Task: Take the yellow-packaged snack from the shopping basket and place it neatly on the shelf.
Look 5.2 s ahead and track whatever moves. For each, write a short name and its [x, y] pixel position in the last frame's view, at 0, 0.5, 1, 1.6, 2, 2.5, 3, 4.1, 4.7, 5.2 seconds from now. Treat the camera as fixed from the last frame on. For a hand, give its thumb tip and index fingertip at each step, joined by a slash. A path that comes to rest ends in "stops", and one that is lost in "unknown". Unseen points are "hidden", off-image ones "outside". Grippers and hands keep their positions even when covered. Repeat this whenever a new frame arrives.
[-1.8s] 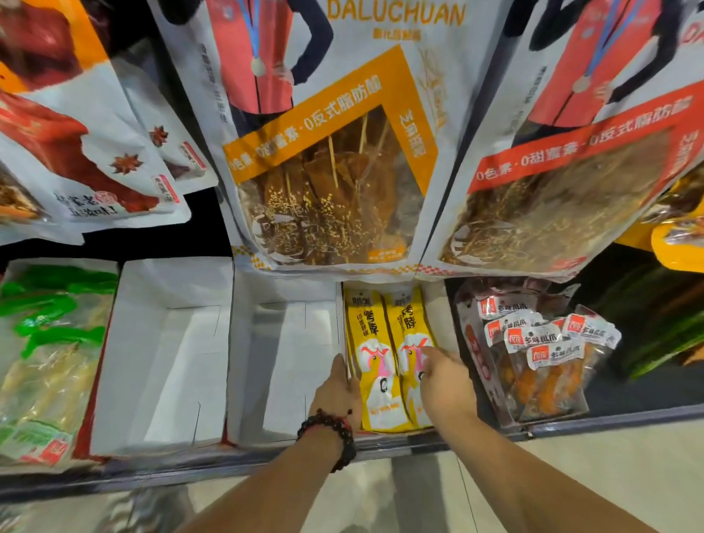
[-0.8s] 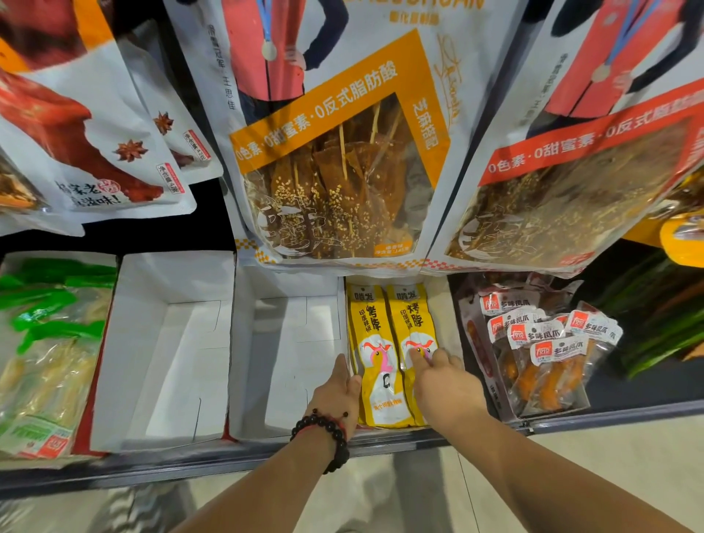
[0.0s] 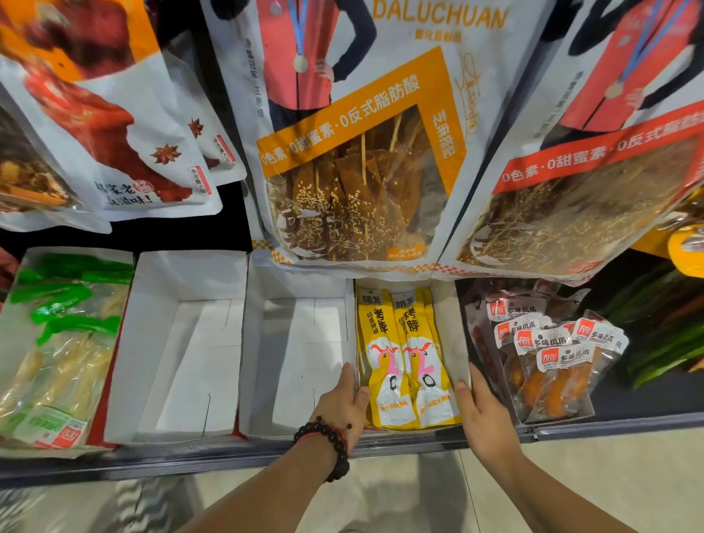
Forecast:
yellow snack packet: hidden hidden hidden outside outside outside hidden hidden outside [387, 388]
yellow snack packet: hidden hidden hidden hidden hidden hidden hidden outside outside [263, 420]
left hand: [366, 380]/[349, 357] [137, 410]/[134, 360] unknown
right hand: [458, 382]/[463, 363] [243, 383]/[249, 326] outside outside outside unknown

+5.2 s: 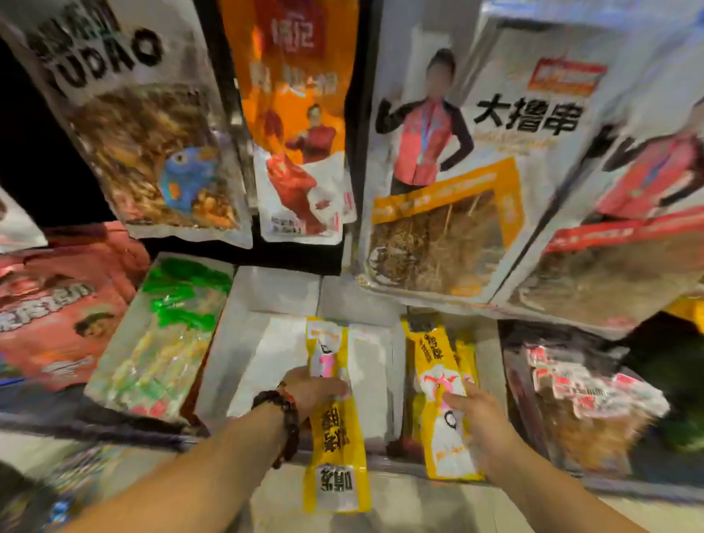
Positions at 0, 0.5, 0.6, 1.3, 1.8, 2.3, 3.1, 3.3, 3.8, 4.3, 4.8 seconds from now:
yellow snack packet: [442, 398] [432, 379] [432, 381] [432, 379] [441, 365] stops
yellow snack packet: [333, 412] [390, 411] [392, 413] [404, 411] [421, 410] [499, 392] [473, 386] stops
left hand: [354, 390]/[341, 383] [404, 393]/[399, 384] [404, 392]/[401, 383] [409, 392]/[410, 377] [419, 406]/[417, 399] [411, 346]/[396, 330] [420, 387]/[402, 383] [420, 388]/[405, 384] [420, 390]/[407, 388] [422, 390]/[405, 386] [319, 363]/[307, 342]
right hand: [436, 393]/[439, 385] [429, 378]/[433, 379] [428, 379]/[429, 379] [443, 376]/[446, 369] [435, 414]/[432, 390] [499, 390]/[502, 371] [479, 416]/[484, 404] [475, 412]/[481, 400] [488, 430]/[489, 421] [483, 426]/[492, 406] [379, 371]/[386, 343]

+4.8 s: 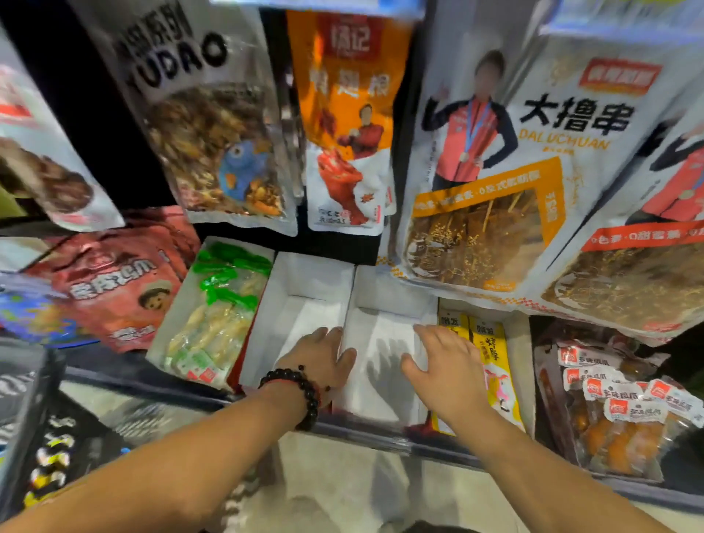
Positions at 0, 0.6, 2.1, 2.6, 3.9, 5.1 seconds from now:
yellow snack packet: hidden hidden outside outside [145, 357] [460, 364]
yellow snack packet: hidden hidden outside outside outside [415, 373]
left hand: [352, 345]/[340, 326] outside outside outside [71, 428]/[59, 418] [424, 380]/[416, 368]
right hand: [408, 356]/[415, 331] outside/[23, 401] outside outside [212, 342]/[214, 329] [441, 361]/[470, 340]

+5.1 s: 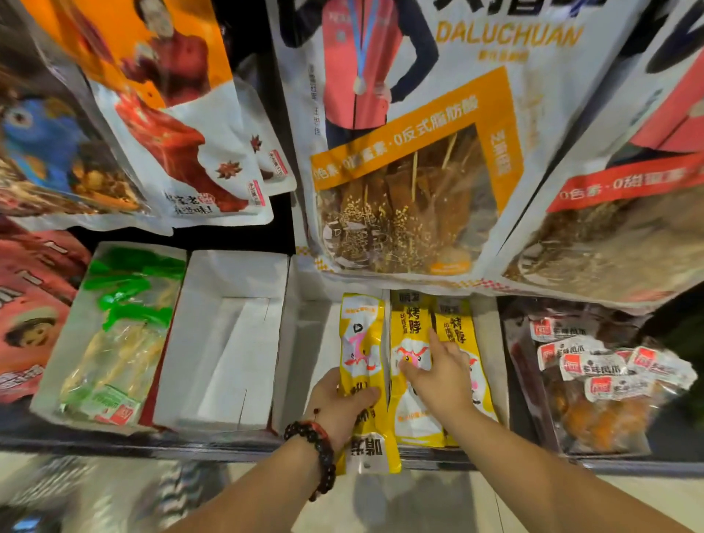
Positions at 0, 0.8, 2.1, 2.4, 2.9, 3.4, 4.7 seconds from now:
yellow snack packet: [416, 367] [443, 380] [443, 380] [443, 380] [443, 380] [443, 380] hidden
yellow snack packet: [365, 382] [348, 402] [468, 368] [466, 364] [467, 369] [469, 370] hidden
left hand: [377, 390]/[368, 374] [354, 429]/[359, 405] [394, 365]/[391, 355] [393, 372]/[395, 356] [393, 367]/[383, 353] [403, 363]/[382, 344] outside
right hand: [400, 357]/[433, 326] [407, 382]/[398, 336] [476, 368]/[484, 367] [466, 382]/[484, 368] [475, 376]/[490, 352] [479, 380]/[501, 348] outside

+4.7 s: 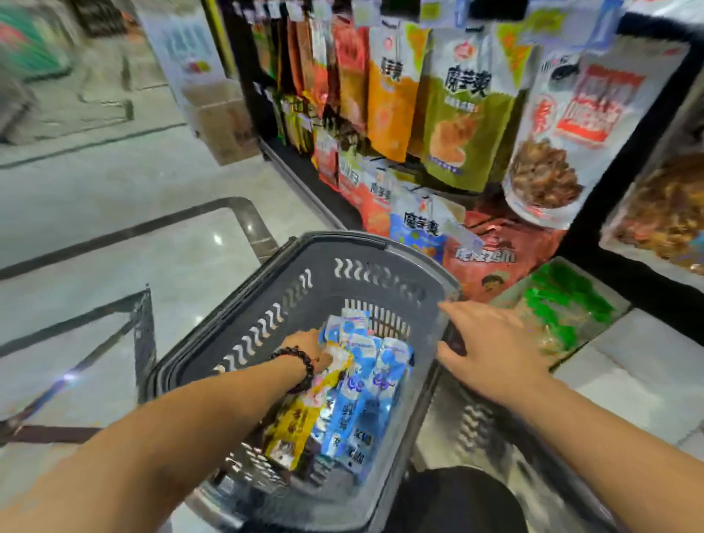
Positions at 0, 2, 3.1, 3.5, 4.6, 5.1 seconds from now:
yellow snack packet: [308, 404] [371, 322] [452, 340] [599, 348] outside outside
yellow snack packet: hidden [276, 392] [332, 337] [469, 326] outside outside
left hand: [332, 353]/[318, 338] [367, 300]/[395, 275] [327, 312]/[327, 326] [481, 333]/[479, 325] outside outside
right hand: [440, 348]/[442, 310] [367, 336]/[371, 337] [458, 354]/[456, 354] [609, 371]/[600, 371] outside outside

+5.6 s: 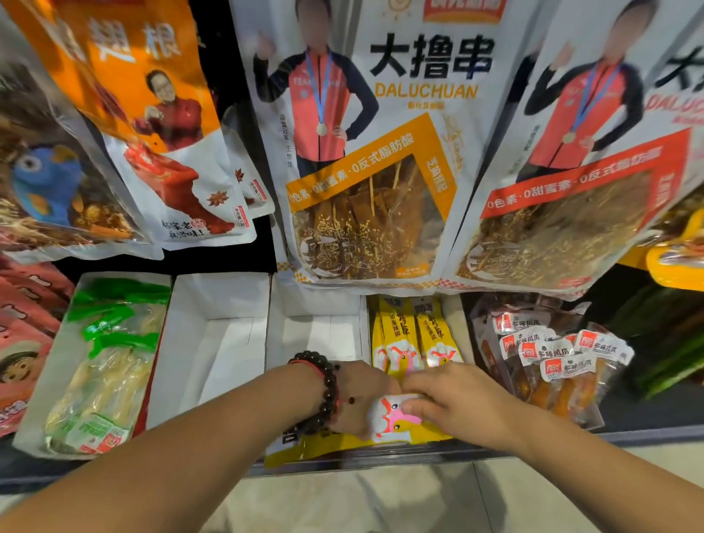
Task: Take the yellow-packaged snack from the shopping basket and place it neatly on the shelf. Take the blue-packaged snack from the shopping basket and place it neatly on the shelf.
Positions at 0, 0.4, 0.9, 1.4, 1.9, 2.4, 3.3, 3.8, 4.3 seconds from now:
yellow snack packet: [368, 425] [480, 382] [441, 358] [435, 351] [443, 361] [438, 360] [438, 360] hidden hidden
left hand: [359, 424]/[353, 406] [355, 330]/[350, 319] [392, 382]/[372, 348] [383, 397]/[394, 368] [389, 387]/[386, 364] [398, 383]/[371, 344] [232, 390]/[210, 333] outside outside
right hand: [401, 404]/[409, 397] [498, 385]/[500, 404] [461, 370]/[456, 357] [415, 373]/[416, 358] [436, 366]/[437, 342] [453, 368]/[460, 337] [285, 385]/[287, 327] outside outside

